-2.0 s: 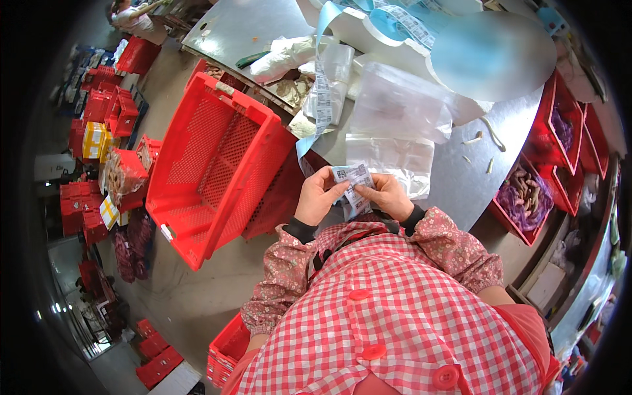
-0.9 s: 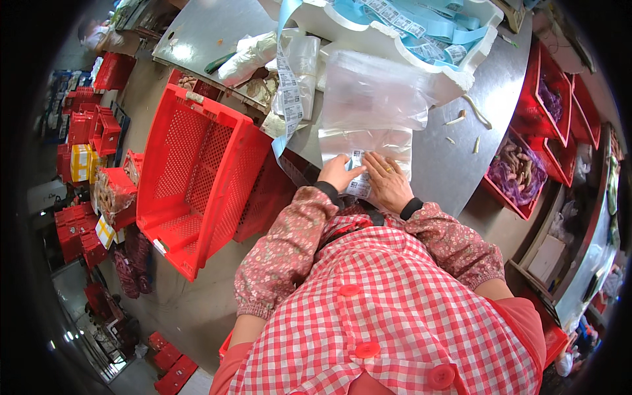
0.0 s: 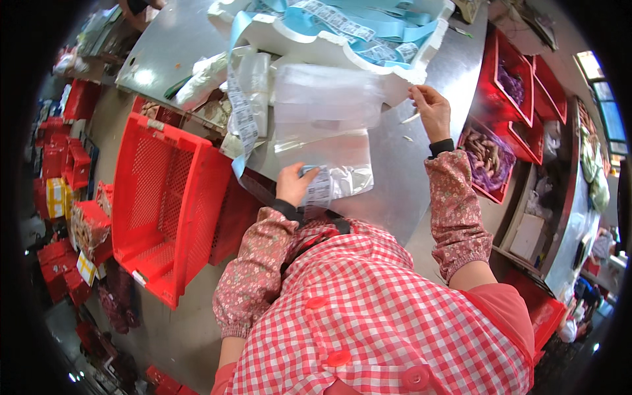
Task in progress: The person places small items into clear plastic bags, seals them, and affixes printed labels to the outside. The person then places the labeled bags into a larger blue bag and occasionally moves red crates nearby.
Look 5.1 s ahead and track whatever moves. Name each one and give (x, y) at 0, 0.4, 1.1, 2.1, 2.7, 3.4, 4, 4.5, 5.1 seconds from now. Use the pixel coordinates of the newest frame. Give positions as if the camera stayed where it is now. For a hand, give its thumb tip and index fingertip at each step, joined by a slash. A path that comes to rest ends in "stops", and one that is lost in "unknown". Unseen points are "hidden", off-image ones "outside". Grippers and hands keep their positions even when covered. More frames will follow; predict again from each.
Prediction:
blue strip of printed labels: (315, 187) (319, 186) (320, 188) (317, 201) (309, 186) (309, 209) (307, 189) (316, 192) (327, 198)
clear plastic bag: (332, 166) (332, 166) (332, 166) (327, 169) (325, 107) hidden hidden hidden hidden
clear plastic bag: hidden hidden hidden hidden (330, 163) (324, 160) (326, 109) stops
left hand: (318, 170)/(310, 171) (319, 176)/(315, 172) (317, 166)/(309, 167) (317, 205)/(312, 195) (303, 176)/(297, 176) (313, 200)/(310, 201) (299, 178)/(301, 169) (311, 165)/(304, 172) (323, 201)/(320, 195)
right hand: (410, 92)/(410, 91) (433, 139)/(441, 141) (331, 190)/(326, 169) (337, 168)/(336, 160) (327, 194)/(312, 175) (330, 155)/(331, 153) (319, 191)/(320, 191) (330, 196)/(317, 174) (339, 179)/(334, 167)

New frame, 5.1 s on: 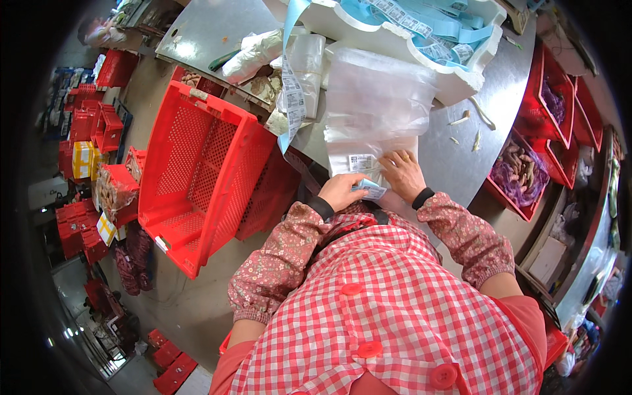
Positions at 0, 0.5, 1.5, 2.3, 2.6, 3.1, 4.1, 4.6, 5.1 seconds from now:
blue strip of printed labels: (369, 189) (359, 177) (367, 209) (354, 206) (365, 175) (355, 181) (371, 191) (359, 179) (370, 189)
clear plastic bag: (371, 158) (379, 111) (379, 101) hidden hidden hidden hidden hidden hidden
clear plastic bag: hidden hidden (371, 159) (382, 104) (382, 104) (382, 104) hidden hidden hidden
clear plastic bag: hidden hidden hidden (370, 159) (376, 153) (373, 158) (379, 125) (381, 107) hidden
left hand: (365, 190)/(362, 184) (353, 159)/(348, 159) (360, 210)/(365, 202) (345, 204)/(349, 196) (360, 156)/(352, 163) (352, 175)/(341, 178) (369, 196)/(369, 191) (354, 154)/(348, 160) (360, 186)/(352, 181)
right hand: (383, 170)/(380, 158) (386, 152)/(385, 131) (378, 176)/(388, 175) (373, 194)/(362, 177) (383, 168)/(377, 151) (369, 188)/(363, 164) (391, 139)/(394, 146) (371, 183)/(362, 160) (384, 189)/(384, 179)

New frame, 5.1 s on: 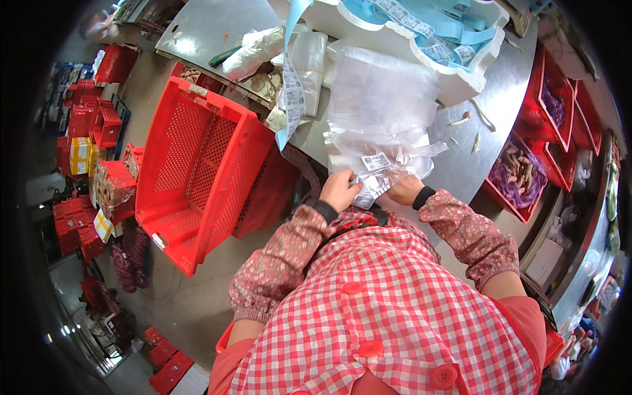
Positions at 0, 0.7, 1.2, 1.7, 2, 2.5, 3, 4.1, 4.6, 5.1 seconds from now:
blue strip of printed labels: (369, 189) (358, 182) (354, 181) (351, 181) (351, 180) (354, 180) (352, 190) (375, 176) (365, 203) (353, 213)
clear plastic bag: (382, 158) (386, 108) hidden hidden hidden hidden hidden hidden hidden hidden
clear plastic bag: hidden (379, 160) (379, 160) (384, 111) (387, 106) hidden hidden hidden hidden hidden
clear plastic bag: hidden hidden hidden (376, 163) (376, 163) (376, 163) (385, 137) (385, 102) hidden hidden
clear plastic bag: hidden hidden hidden hidden hidden hidden (372, 175) (372, 175) (380, 98) (389, 99)
left hand: (360, 185)/(351, 180) (355, 155)/(349, 153) (357, 176)/(343, 172) (356, 178)/(348, 175) (351, 161)/(344, 159) (357, 180)/(343, 174) (355, 196)/(353, 191) (374, 167)/(373, 163) (360, 203)/(361, 199) (339, 220)/(349, 210)
right hand: (384, 188)/(383, 179) (366, 180)/(359, 160) (371, 187)/(362, 164) (399, 127)/(399, 128) (364, 185)/(353, 165) (371, 189)/(360, 164) (388, 151)/(389, 149) (379, 162)/(381, 159) (396, 113)/(399, 118) (381, 202)/(364, 179)

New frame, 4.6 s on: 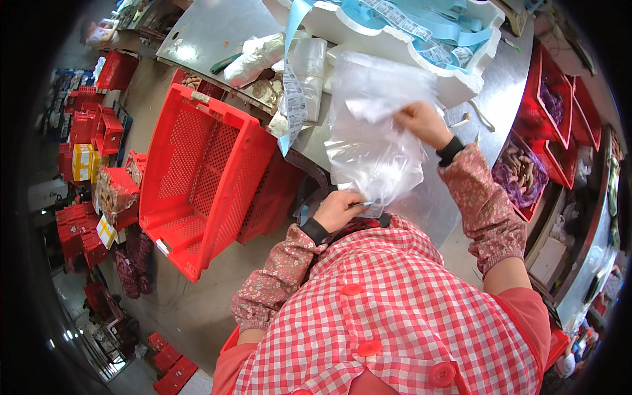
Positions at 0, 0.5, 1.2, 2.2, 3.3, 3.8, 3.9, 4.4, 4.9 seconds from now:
blue strip of printed labels: (367, 206) (356, 216) (358, 185) (365, 179) (349, 205) (354, 178) (350, 184) (353, 184) (366, 185)
clear plastic bag: (375, 170) (369, 165) (372, 160) (385, 103) (393, 107) hidden hidden hidden hidden
clear plastic bag: hidden hidden hidden (379, 165) (371, 156) (387, 120) (387, 120) hidden hidden
clear plastic bag: hidden hidden hidden hidden hidden (381, 170) (381, 170) (381, 170) (377, 109)
left hand: (363, 206)/(364, 202) (342, 223)/(352, 214) (347, 172)/(344, 174) (361, 174)/(357, 174) (351, 202)/(351, 197) (352, 164)/(346, 158) (346, 170)/(338, 162) (351, 189)/(341, 183) (361, 191)/(359, 187)
right hand: (396, 117)/(399, 122) (383, 205)/(366, 183) (377, 196)/(366, 170) (426, 107)/(427, 97) (392, 150)/(393, 151) (367, 190)/(360, 170) (370, 190)/(361, 170) (376, 191)/(366, 170) (402, 98)/(403, 94)

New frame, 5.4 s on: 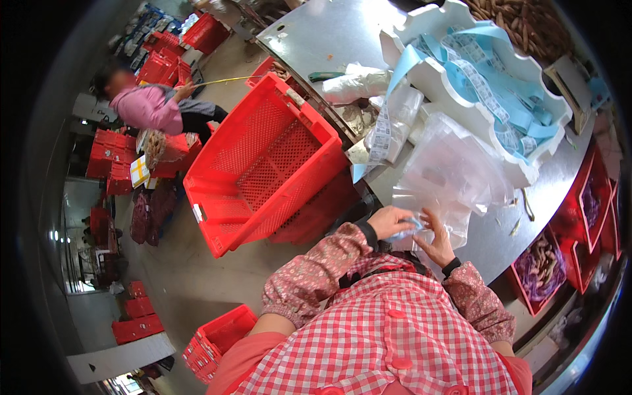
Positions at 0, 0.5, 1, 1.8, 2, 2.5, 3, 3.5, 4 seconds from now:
blue strip of printed labels: (408, 229) (401, 217) (392, 217) (332, 198) (370, 222) (348, 201) (326, 204) (404, 238) (410, 233)
left hand: (411, 225)/(410, 222) (384, 221)/(396, 213) (378, 224)/(384, 215) (314, 184)/(311, 179) (358, 212)/(356, 206) (316, 185)/(314, 177) (318, 220)/(302, 200) (414, 222)/(403, 222) (417, 214)/(411, 214)
right hand: (414, 236)/(425, 209) (385, 219)/(383, 212) (389, 216)/(390, 205) (373, 241)/(374, 231) (389, 232)/(390, 206) (382, 227)/(388, 193) (350, 229)/(349, 222) (414, 238)/(416, 240) (418, 245)/(424, 219)

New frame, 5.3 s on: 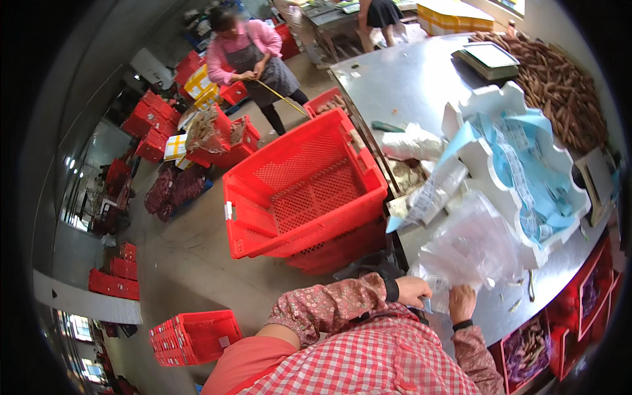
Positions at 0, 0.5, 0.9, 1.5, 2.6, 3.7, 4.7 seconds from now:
blue strip of printed labels: (427, 301) (423, 279) (418, 271) (377, 263) (423, 289) (402, 270) (302, 307)
clear plastic bag: (452, 272) (475, 243) (475, 243) (475, 243) (475, 243) hidden hidden
left hand: (420, 308)/(422, 300) (435, 272)/(425, 272) (416, 270)/(416, 267) (363, 240)/(364, 232) (436, 274)/(432, 272) (383, 307)/(384, 292) (157, 325)/(155, 317)
right hand: (451, 291)/(454, 286) (455, 279)/(457, 272) (429, 295)/(441, 274) (391, 301)/(391, 296) (427, 301)/(439, 280) (395, 288)/(398, 272) (359, 304)/(367, 285)

